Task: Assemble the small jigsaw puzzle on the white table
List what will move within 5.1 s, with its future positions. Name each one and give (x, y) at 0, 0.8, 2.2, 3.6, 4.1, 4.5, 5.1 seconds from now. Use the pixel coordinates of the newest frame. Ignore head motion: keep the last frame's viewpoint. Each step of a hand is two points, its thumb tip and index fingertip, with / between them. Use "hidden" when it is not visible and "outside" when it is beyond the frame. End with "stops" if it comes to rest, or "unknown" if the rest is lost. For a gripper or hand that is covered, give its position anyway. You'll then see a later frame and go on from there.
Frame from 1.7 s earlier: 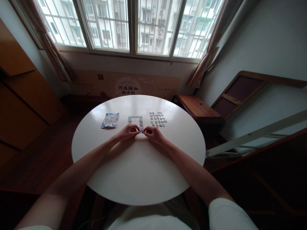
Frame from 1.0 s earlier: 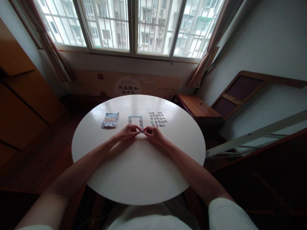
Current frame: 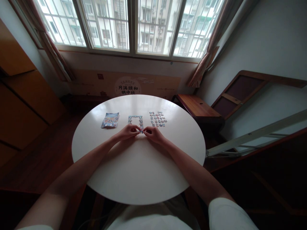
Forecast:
small dark jigsaw piece: (141, 131) (141, 131) (142, 130) (133, 122) (134, 122) (134, 121) (136, 124)
left hand: (141, 133)/(141, 132) (141, 133)/(141, 133) (142, 133)/(140, 132) (133, 124)/(132, 123) (134, 124)/(133, 123) (134, 124)/(133, 123) (129, 124)/(126, 127)
right hand: (143, 132)/(143, 133) (143, 132)/(142, 133) (144, 131)/(142, 132) (144, 132)/(142, 132) (140, 123)/(138, 120) (135, 121)/(132, 119) (137, 124)/(135, 123)

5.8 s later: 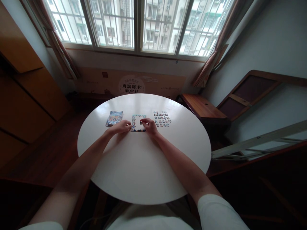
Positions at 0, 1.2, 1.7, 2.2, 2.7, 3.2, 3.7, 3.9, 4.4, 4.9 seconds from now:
small dark jigsaw piece: (141, 123) (139, 125) (136, 128) (137, 127) (138, 125) (135, 127) stops
right hand: (143, 123)/(139, 122) (141, 125)/(138, 125) (137, 126)/(134, 126) (138, 127)/(135, 126) (139, 125)/(135, 122) (137, 126)/(135, 126) stops

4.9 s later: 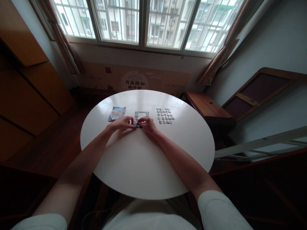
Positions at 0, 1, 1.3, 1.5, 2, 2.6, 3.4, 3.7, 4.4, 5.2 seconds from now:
small dark jigsaw piece: (138, 123) (145, 121) (145, 121) (143, 122) (144, 123) (147, 121) (147, 121) (146, 122) (146, 120) (145, 122)
right hand: (138, 122)/(136, 122) (145, 121)/(143, 119) (143, 121)/(142, 119) (142, 122)/(141, 121) (144, 123)/(142, 121) (146, 120)/(143, 119) (147, 122)/(145, 122) (146, 124)/(144, 123) (146, 120)/(145, 119) (146, 122)/(145, 121)

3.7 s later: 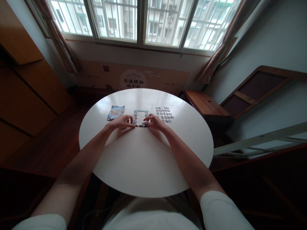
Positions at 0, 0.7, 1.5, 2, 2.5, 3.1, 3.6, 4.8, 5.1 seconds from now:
right hand: (145, 123)/(143, 122) (145, 118)/(145, 118) (145, 120)/(144, 120) (145, 121)/(143, 121) (145, 121)/(144, 121) (148, 118)/(145, 118) (147, 120)/(145, 119) (151, 118)/(147, 117) (154, 119)/(148, 119)

